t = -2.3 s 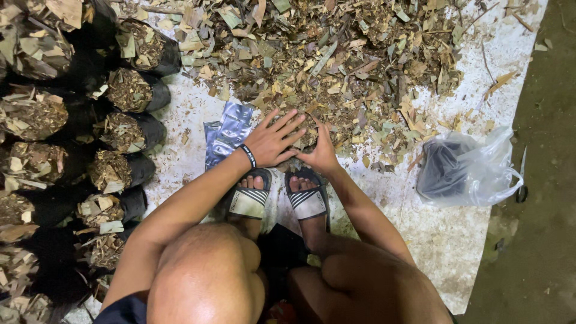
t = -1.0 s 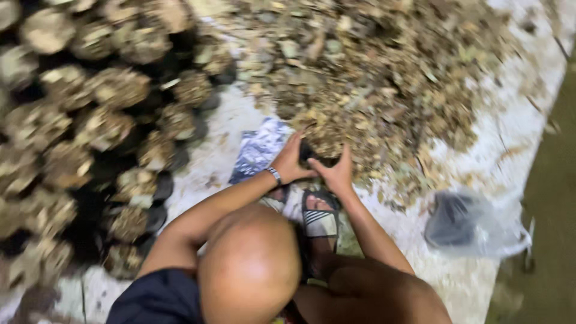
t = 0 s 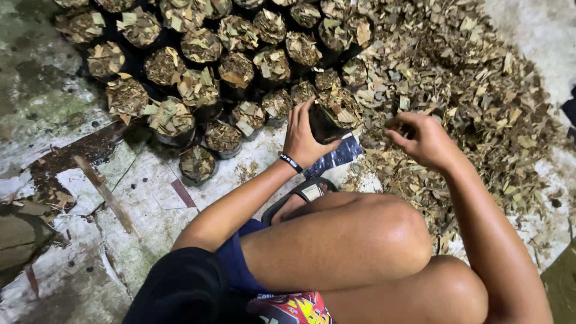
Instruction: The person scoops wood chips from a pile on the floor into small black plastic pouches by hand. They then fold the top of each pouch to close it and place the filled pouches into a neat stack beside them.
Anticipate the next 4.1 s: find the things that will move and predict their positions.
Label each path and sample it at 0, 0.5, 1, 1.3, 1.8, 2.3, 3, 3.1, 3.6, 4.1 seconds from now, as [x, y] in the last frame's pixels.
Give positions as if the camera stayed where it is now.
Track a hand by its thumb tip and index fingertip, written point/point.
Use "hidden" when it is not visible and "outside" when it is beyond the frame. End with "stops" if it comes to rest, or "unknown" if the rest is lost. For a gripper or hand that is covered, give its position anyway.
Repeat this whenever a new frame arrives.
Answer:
black pouch filled with wood chips: [334, 116] [305, 130] [265, 120] [274, 107] [257, 121] [247, 121] [243, 117] stops
left hand: [337, 141]/[311, 96] [314, 151]/[284, 114] [280, 137]/[248, 116] [288, 120]/[253, 102] [271, 139]/[236, 119] [263, 136]/[230, 117] [263, 140]/[226, 115] [263, 140]/[224, 116] [285, 181]/[285, 177] [368, 146]/[375, 131]
right hand: [387, 136]/[386, 131] [400, 149]/[397, 135] [404, 151]/[402, 139] [406, 150]/[404, 137] [407, 150]/[405, 139] [410, 146]/[408, 135] [412, 142]/[412, 128] [413, 141]/[412, 127] [430, 173]/[431, 166] [407, 207]/[409, 202]

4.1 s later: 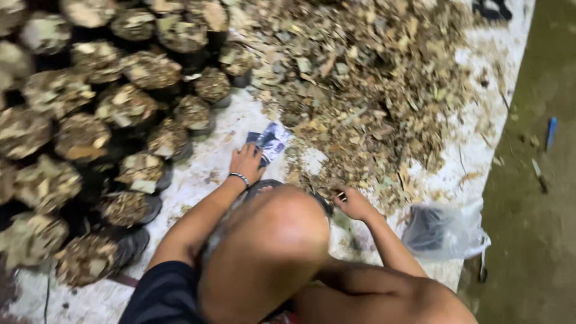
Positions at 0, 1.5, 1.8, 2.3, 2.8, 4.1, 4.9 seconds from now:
empty black plastic pouch: [271, 144] [322, 169] [314, 183] [314, 176] [315, 177] [319, 177] [319, 181]
left hand: [264, 168]/[260, 150] [325, 178]/[321, 169] [314, 179]/[311, 176] [312, 184]/[309, 178] [309, 176]/[307, 173] [307, 173]/[314, 164] [305, 178]/[309, 172]
right hand: [333, 197]/[333, 188] [322, 179]/[328, 185] [316, 187]/[322, 188] [322, 182]/[323, 184] [323, 182]/[327, 187] [324, 177]/[334, 166] [331, 177]/[334, 171]

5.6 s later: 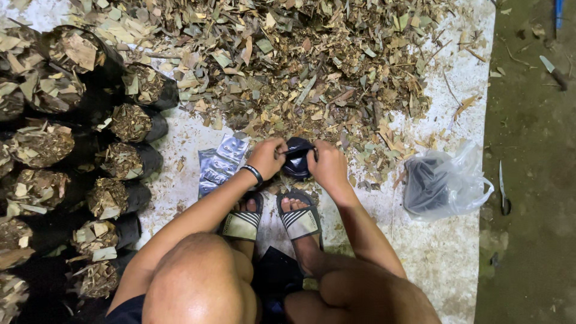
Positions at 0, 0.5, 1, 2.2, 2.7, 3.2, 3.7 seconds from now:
empty black plastic pouch: [297, 157] [294, 156] [296, 156] [297, 155] [288, 148] [249, 146] [237, 138]
left hand: [282, 158]/[283, 151] [280, 154]/[277, 149] [280, 155]/[280, 148] [277, 152]/[288, 145] [276, 147]/[278, 131] [237, 149]/[240, 126] [227, 144]/[221, 119]
right hand: [311, 152]/[315, 147] [309, 155]/[312, 150] [311, 153]/[316, 151] [316, 156]/[318, 153] [302, 161]/[305, 158] [308, 179]/[337, 136] [296, 137]/[308, 112]

